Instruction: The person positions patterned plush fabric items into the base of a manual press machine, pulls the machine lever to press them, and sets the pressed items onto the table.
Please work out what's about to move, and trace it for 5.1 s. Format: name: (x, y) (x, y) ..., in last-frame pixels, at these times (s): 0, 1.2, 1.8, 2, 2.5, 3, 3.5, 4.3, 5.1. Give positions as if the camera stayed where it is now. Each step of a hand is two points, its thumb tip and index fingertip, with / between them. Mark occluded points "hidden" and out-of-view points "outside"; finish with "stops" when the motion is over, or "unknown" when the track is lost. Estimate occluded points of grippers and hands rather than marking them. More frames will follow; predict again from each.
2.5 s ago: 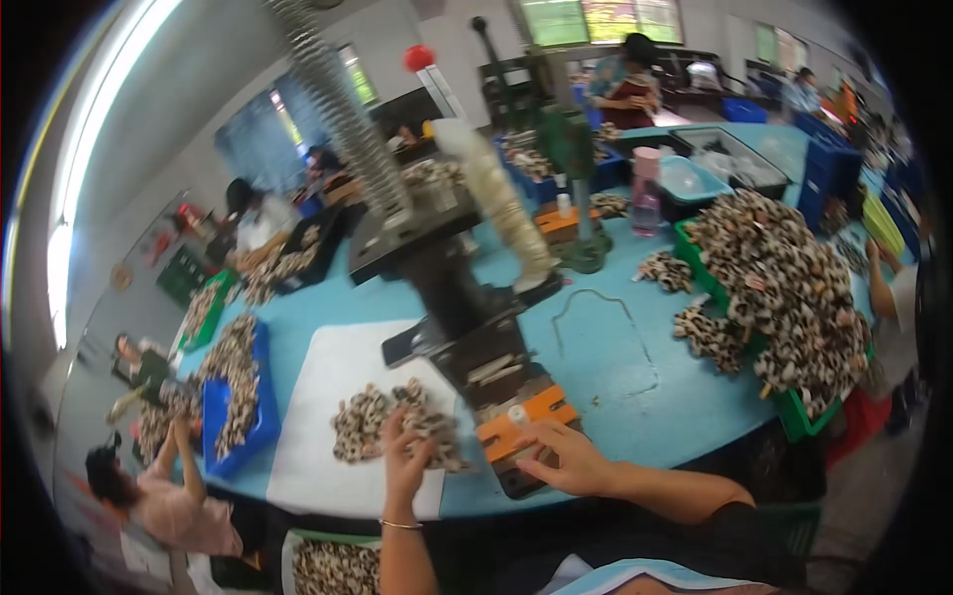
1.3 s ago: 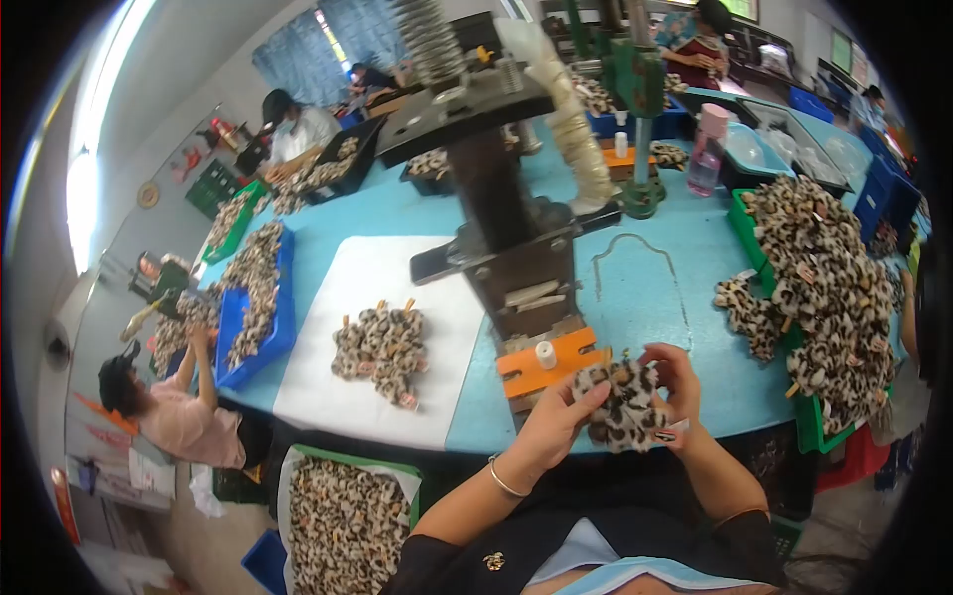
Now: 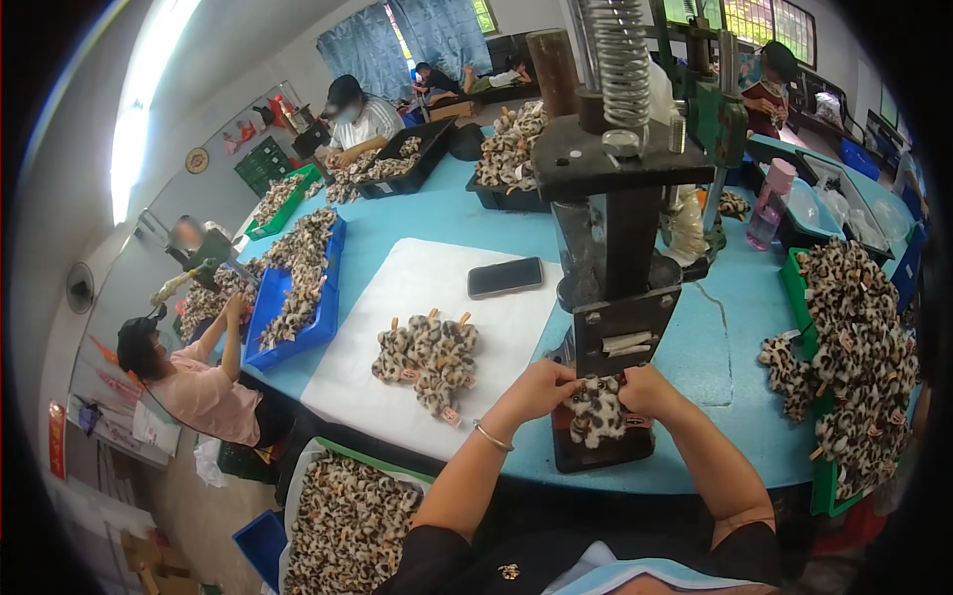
leopard-print plush piece: (597, 409) (600, 404) (604, 412) (599, 408) (596, 413) (604, 409) (633, 415) (612, 435) (607, 414)
tape-wrapped press lever with red knob: (660, 104) (660, 104) (777, 346) (678, 85) (657, 110) stops
left hand: (579, 385)/(579, 382) (609, 397)/(593, 375) (610, 399)/(593, 380) (615, 403)/(594, 381) (576, 385)/(579, 398) (581, 387)/(575, 388) (588, 418)/(575, 404) (592, 456)/(593, 445) (581, 391)/(593, 378)
right hand: (616, 384)/(604, 374) (727, 284)/(733, 261) (840, 307)/(814, 329) (661, 21)/(644, 37) (609, 381)/(604, 389) (612, 389)/(613, 385) (619, 422)/(631, 399) (625, 451)/(620, 442) (610, 381)/(607, 380)

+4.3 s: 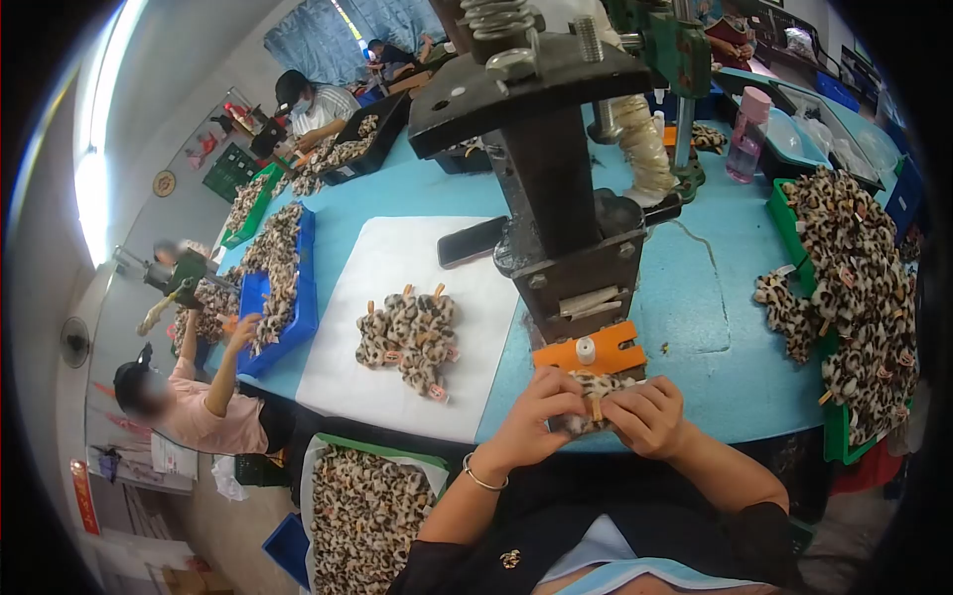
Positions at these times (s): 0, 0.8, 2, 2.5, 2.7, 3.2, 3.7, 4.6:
leopard-print plush piece: (596, 402) (593, 376) (595, 360) (599, 368) (597, 362) (589, 375) (609, 440) (589, 398)
tape-wrapped press lever with red knob: (616, 82) (616, 82) (616, 82) (786, 295) (614, 20) (596, 27) stops
left hand: (581, 422)/(579, 412) (564, 352)/(574, 337) (592, 359)/(578, 340) (593, 345)/(577, 331) (592, 359)/(573, 335) (563, 347)/(573, 348) (582, 426)/(591, 415) (570, 374)/(576, 380)
right hand: (616, 414)/(607, 406) (591, 339)/(589, 338) (709, 183)/(720, 146) (830, 385)/(796, 300) outside (586, 343)/(583, 343) (610, 455)/(614, 429) (592, 413)/(599, 386)

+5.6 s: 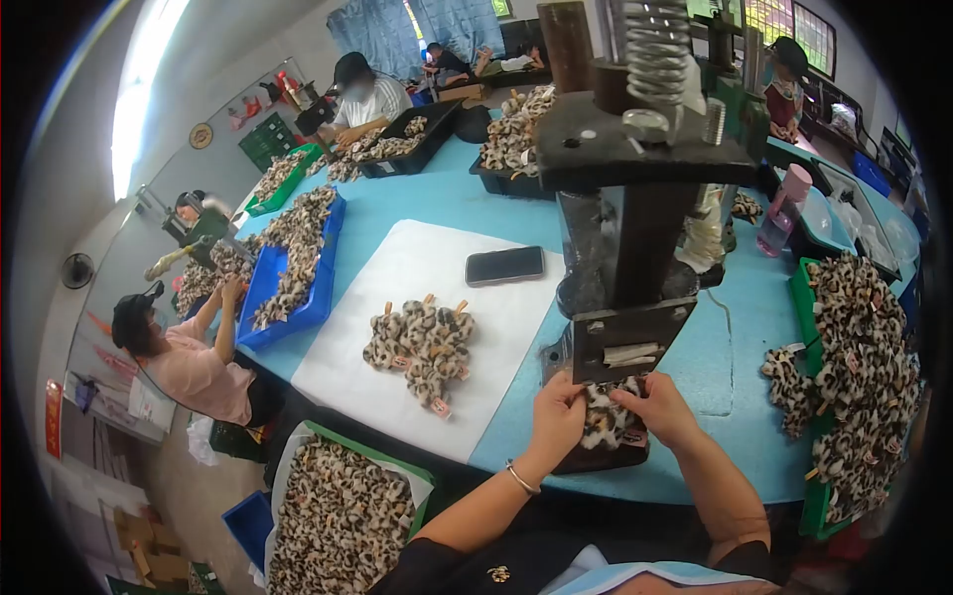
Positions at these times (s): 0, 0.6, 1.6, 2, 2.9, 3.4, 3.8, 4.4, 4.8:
leopard-print plush piece: (609, 415) (612, 410) (613, 411) (613, 403) (610, 407) (526, 395) (417, 343) (409, 344) (409, 344)
leopard-print plush piece: (794, 406) (794, 406) (794, 406) (794, 406) (794, 406) (797, 401) (799, 397) (802, 391) (775, 378)
leopard-print plush piece: (782, 370) (782, 370) (782, 370) (782, 370) (782, 370) (782, 370) (782, 370) (782, 370) (759, 343)
left hand: (581, 391)/(591, 389) (602, 407)/(594, 389) (601, 408)/(596, 391) (602, 408)/(592, 389) (596, 420)/(574, 385) (518, 424)/(511, 398) (416, 370)/(409, 347) (518, 444)/(518, 425) (678, 478)/(690, 455)
right hand: (612, 393)/(610, 385) (607, 377)/(608, 365) (599, 383)/(599, 369) (746, 94)/(743, 69) (773, 218)/(755, 210) (585, 460)/(587, 449) (652, 464)/(654, 462) (781, 384)/(785, 373) (795, 373)/(793, 361)

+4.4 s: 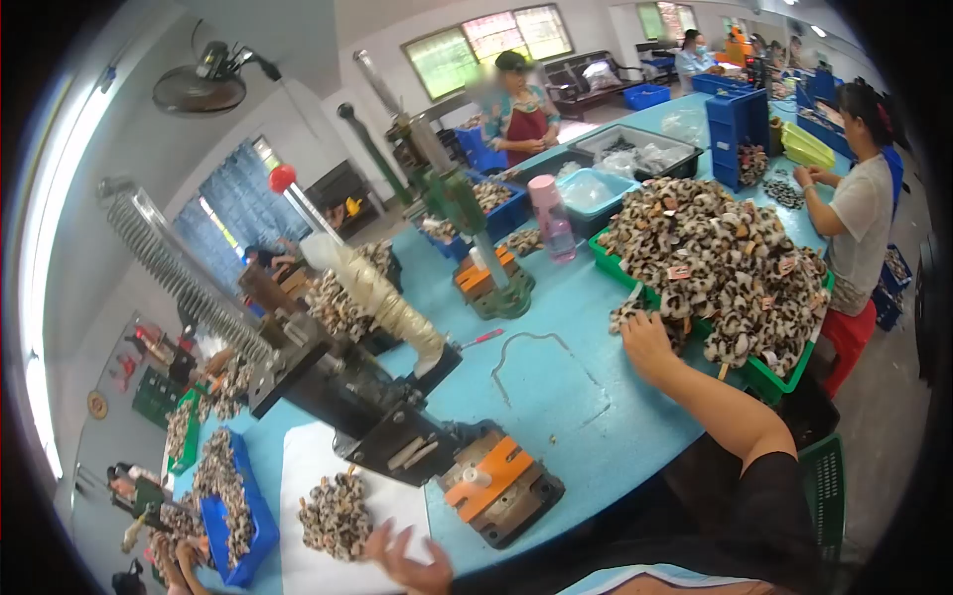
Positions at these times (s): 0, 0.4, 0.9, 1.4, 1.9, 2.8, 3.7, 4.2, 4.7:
leopard-print plush piece: (660, 330) (612, 352) (563, 466) (516, 513) (475, 497) (480, 491) stops
leopard-print plush piece: (625, 317) (583, 340) (629, 349) stops
left hand: (426, 544)/(408, 532) (566, 490)/(557, 470) (560, 482)/(530, 442) (500, 530)/(503, 503) (451, 491)/(462, 479) (453, 475)/(451, 462) (480, 483)/(469, 467) stops
right hand: (636, 343)/(631, 334) (624, 334)/(616, 327) (552, 437)/(537, 439) (512, 486)/(500, 490) (478, 476)/(473, 471) (488, 460)/(467, 448) (459, 465)/(465, 465) (471, 454)/(469, 455) (467, 463)/(468, 463)

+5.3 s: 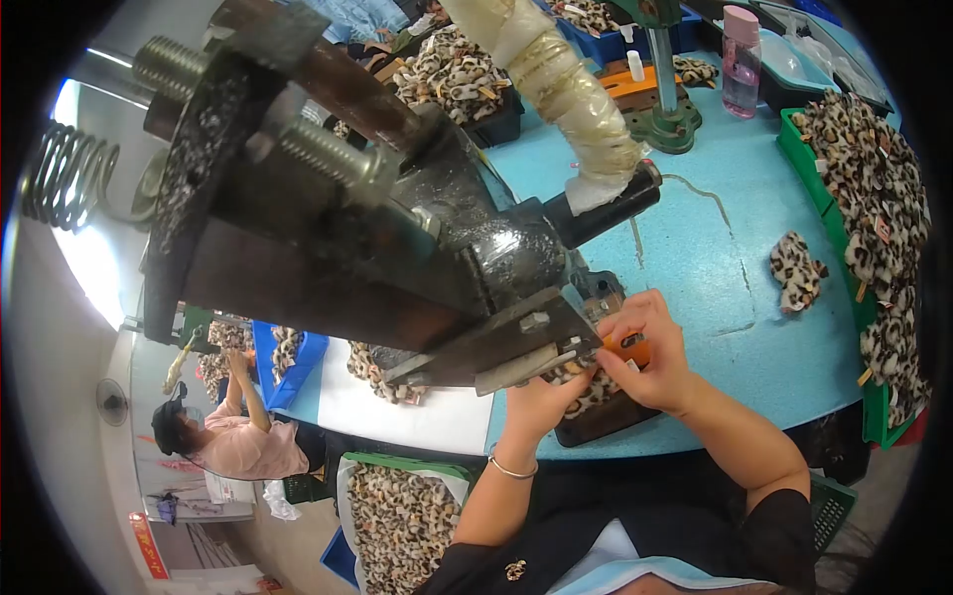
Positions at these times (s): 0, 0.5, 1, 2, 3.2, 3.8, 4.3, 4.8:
leopard-print plush piece: (593, 390) (581, 392) (582, 387) (593, 380) (584, 379) (582, 420) (592, 423) (579, 379)
tape-wrapped press lever with red knob: (499, 18) (499, 18) (499, 18) outside outside stops
left hand: (591, 369)/(578, 347) (591, 373)/(577, 344) (593, 372)/(578, 343) (589, 372)/(566, 340) (546, 365)/(550, 374) (577, 420)/(551, 406) (583, 449)/(576, 433) (557, 363)/(548, 342)
right hand: (606, 349)/(605, 334) (586, 365)/(584, 360) (601, 355)/(605, 357) unknown

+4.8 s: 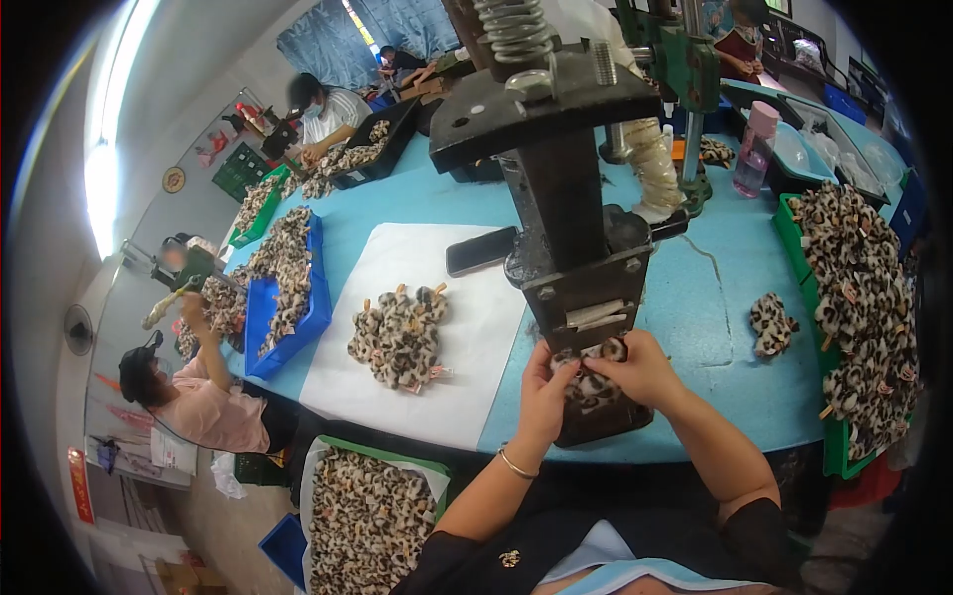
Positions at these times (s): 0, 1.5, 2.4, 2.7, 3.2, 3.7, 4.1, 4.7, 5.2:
leopard-print plush piece: (591, 375) (598, 371) (599, 374) (592, 379) (605, 421) (617, 425) (598, 390) (599, 373) (603, 377)
tape-wrapped press lever with red knob: (616, 57) (616, 57) (616, 36) (609, 42) stops
left hand: (575, 359)/(570, 340) (595, 373)/(586, 353) (589, 377)/(568, 337) (566, 360)/(575, 357) (592, 415)/(597, 410) (600, 414)/(601, 417) (575, 384)/(575, 382) (574, 348)/(568, 334) (574, 353)/(581, 351)
right hand: (588, 364)/(592, 344) (692, 146)/(712, 99) (684, 62)/(664, 48) (595, 357)/(597, 351) (606, 432)/(615, 403) (609, 450)/(618, 425) (605, 402)/(613, 381) (593, 361)/(593, 344) (604, 357)/(603, 358)

